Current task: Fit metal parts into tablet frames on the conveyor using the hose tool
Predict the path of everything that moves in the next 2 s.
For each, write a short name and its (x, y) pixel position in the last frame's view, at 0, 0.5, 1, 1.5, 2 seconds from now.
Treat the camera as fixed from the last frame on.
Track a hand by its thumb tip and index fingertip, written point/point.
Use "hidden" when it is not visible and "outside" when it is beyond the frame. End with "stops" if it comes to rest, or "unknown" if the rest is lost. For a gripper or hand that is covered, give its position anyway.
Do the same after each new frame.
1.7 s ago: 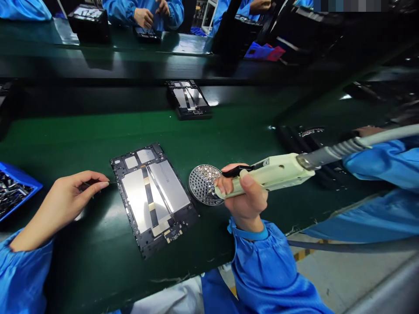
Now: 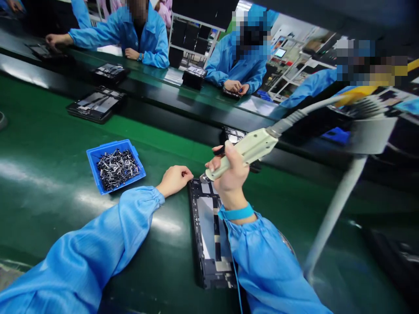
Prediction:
cream electric screwdriver with hose: (245, 151) (230, 152) stops
right hand: (225, 142)/(216, 150) (210, 145)/(205, 154) (209, 145)/(203, 153) (210, 144)/(204, 152) (206, 145)/(202, 155)

